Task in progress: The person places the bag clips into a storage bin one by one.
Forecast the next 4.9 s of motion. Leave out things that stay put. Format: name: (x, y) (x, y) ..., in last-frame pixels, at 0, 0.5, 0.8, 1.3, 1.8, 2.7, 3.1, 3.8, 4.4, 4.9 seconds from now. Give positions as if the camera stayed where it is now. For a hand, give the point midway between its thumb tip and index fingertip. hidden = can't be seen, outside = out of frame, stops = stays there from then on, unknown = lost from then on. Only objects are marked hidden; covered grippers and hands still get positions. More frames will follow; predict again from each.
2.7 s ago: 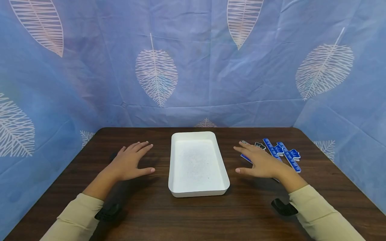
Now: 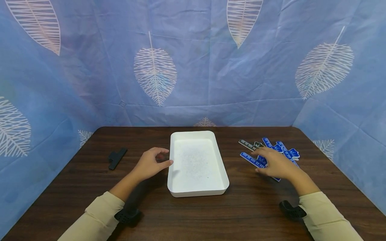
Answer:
blue piano-pattern bag clip: (261, 165) (261, 165) (261, 165) (260, 166) (260, 166) (257, 160) (254, 155) (242, 150) (230, 150) (221, 149)
right hand: (258, 161) (259, 162) (259, 163) (259, 164) (260, 165) (256, 158) (253, 154) (242, 150) (230, 150) (222, 148)

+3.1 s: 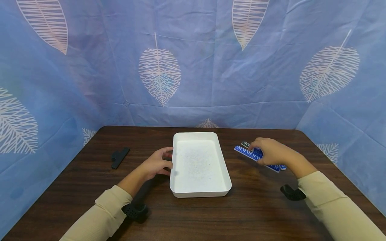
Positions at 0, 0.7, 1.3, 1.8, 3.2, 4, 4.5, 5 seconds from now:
blue piano-pattern bag clip: (258, 157) (246, 152) (234, 151) (225, 151) (207, 148) (200, 152) stops
right hand: (257, 156) (246, 152) (234, 151) (225, 150) (208, 149) (201, 152) stops

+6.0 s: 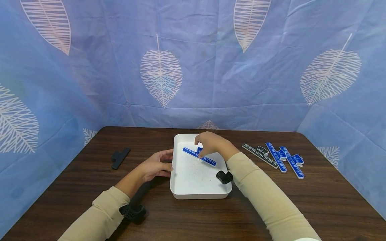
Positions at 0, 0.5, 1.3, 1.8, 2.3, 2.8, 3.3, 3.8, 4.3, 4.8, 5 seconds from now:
right hand: (201, 152) (205, 153) (215, 156) (226, 154) (237, 152) (248, 150) (254, 150) stops

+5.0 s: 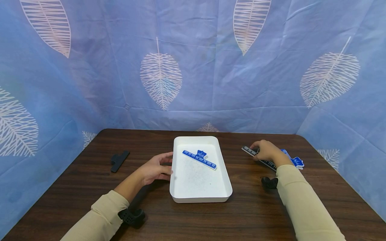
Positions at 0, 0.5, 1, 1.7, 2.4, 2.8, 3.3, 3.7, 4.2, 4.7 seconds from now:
gray piano-pattern bag clip: (260, 157) (260, 157) (258, 157) (257, 156) (253, 155) (249, 154) (241, 152) (235, 152) (226, 152) (215, 152)
right hand: (256, 154) (257, 155) (255, 154) (254, 154) (249, 153) (245, 152) (237, 152) (231, 151) (222, 152) (212, 152)

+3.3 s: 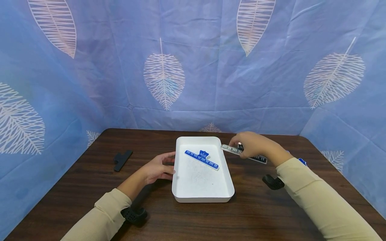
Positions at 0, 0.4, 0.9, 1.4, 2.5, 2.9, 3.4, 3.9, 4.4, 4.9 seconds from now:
gray piano-pattern bag clip: (244, 153) (237, 152) (228, 152) (217, 152) (202, 164) (200, 167) stops
right hand: (240, 152) (233, 152) (224, 152) (214, 152) (200, 164) (199, 168) (200, 169) (200, 165) (200, 164) (204, 164)

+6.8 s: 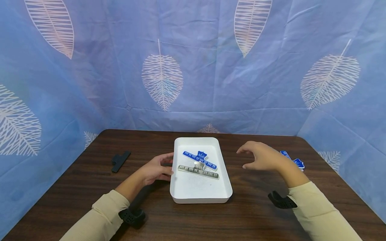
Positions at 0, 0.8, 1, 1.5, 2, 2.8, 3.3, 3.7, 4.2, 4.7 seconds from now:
right hand: (245, 161) (258, 162) (262, 162) (267, 160) (273, 158) (279, 156) (279, 155) (277, 157) (274, 156) (270, 158)

